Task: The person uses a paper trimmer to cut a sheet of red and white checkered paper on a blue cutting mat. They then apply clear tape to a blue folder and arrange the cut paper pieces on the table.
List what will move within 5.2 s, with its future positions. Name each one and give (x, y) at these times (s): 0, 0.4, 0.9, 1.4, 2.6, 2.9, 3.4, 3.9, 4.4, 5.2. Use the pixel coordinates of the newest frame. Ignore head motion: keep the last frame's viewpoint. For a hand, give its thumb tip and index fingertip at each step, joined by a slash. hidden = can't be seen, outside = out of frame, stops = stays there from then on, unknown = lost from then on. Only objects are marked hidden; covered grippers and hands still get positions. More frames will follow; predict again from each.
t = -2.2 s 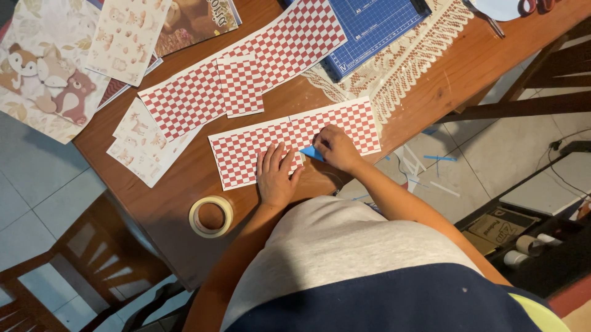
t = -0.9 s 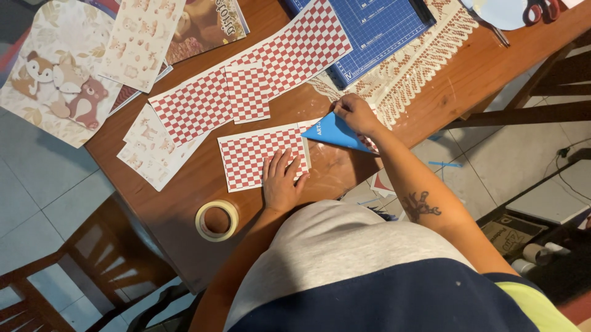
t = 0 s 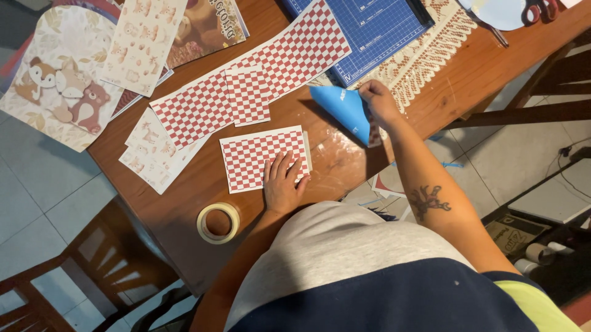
red and white checkered paper rectangle: (264, 160) (264, 160) (279, 173) (282, 155) (320, 140) (320, 140) (320, 140) (320, 139) (314, 144) (319, 141)
red and white checkered paper rectangle: (349, 113) (351, 108) (284, 136) (193, 151) (232, 159) (233, 159) (233, 158) (233, 158) (232, 162) (237, 161)
left hand: (311, 176)/(301, 159) (316, 173)/(306, 155) (266, 157)/(264, 154) (181, 177)/(172, 176) (213, 174)/(211, 172) (215, 173)/(213, 172) (215, 173)/(213, 172) (214, 173)/(212, 171) (216, 179)/(211, 176) (198, 190)/(186, 188)
right hand: (359, 91)/(358, 93) (362, 103)/(363, 103) (305, 178)/(307, 175) (314, 180)/(307, 166) (347, 164)/(346, 153) (347, 164)/(346, 152) (348, 164)/(346, 152) (348, 163)/(346, 151) (346, 165)/(341, 153) (270, 110)/(279, 115)

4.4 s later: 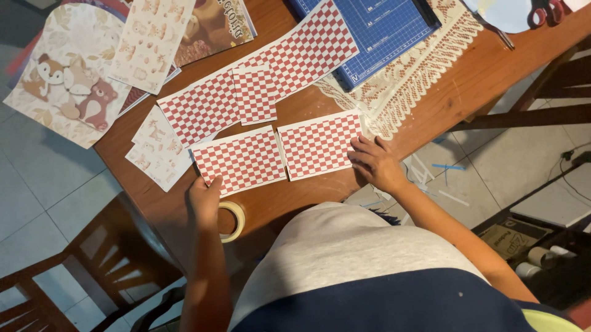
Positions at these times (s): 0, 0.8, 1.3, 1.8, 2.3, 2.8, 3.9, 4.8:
small checkered paper piece: (255, 94) (258, 94) (258, 94) (260, 91) (360, 89) (386, 124) stops
left hand: (222, 178)/(217, 175) (205, 189)/(193, 187) (283, 179)/(280, 167) (311, 189)/(310, 177) (313, 186)/(315, 165) (359, 156)/(359, 137) (363, 144)/(360, 125) (363, 144)/(359, 124)
right hand: (352, 165)/(348, 154) (277, 110)/(285, 115) (265, 113)/(279, 118) (276, 108)/(280, 108) (371, 117)/(375, 115) (401, 141)/(402, 141) stops

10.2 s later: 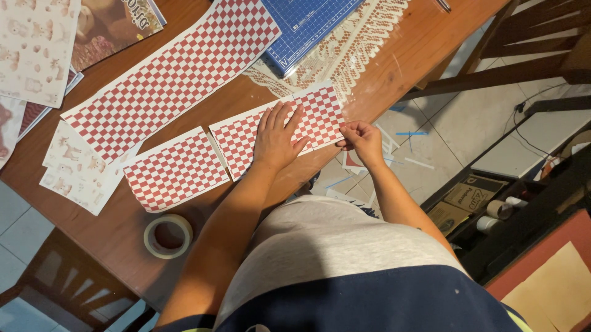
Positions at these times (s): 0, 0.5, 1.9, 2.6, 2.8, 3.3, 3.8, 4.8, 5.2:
left hand: (310, 136)/(302, 107) (314, 141)/(301, 106) (315, 146)/(302, 104) (313, 144)/(303, 106) (305, 140)/(303, 107) (302, 117)/(296, 92) (303, 115)/(302, 95) (305, 146)/(280, 108) (308, 134)/(292, 111)
right hand: (341, 128)/(343, 127) (341, 128)/(342, 127) (341, 127)/(343, 126) (324, 141)/(321, 132) (315, 151)/(308, 139) (317, 152)/(307, 141) (317, 153)/(307, 142) (322, 166)/(313, 152) (327, 139)/(324, 129)

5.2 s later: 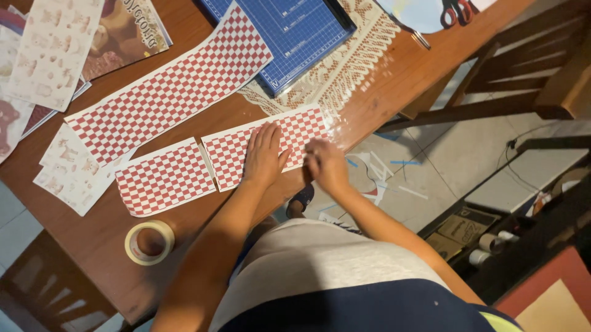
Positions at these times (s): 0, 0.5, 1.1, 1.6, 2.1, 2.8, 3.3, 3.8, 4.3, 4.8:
left hand: (293, 150)/(279, 127) (291, 147)/(281, 120) (290, 146)/(280, 118) (291, 146)/(280, 118) (291, 146)/(281, 119) (299, 156)/(297, 129) (302, 172)/(302, 146) (300, 190)/(304, 162) (299, 190)/(303, 163) (236, 165)/(220, 145)
right hand: (310, 156)/(308, 147) (308, 111)/(309, 102) (315, 128)/(311, 126) (302, 113)/(302, 108) (293, 115)/(295, 112) (290, 120)/(301, 107) (288, 122)/(304, 103) (287, 119)/(303, 103) (291, 121)/(304, 103) (309, 126)/(322, 106)

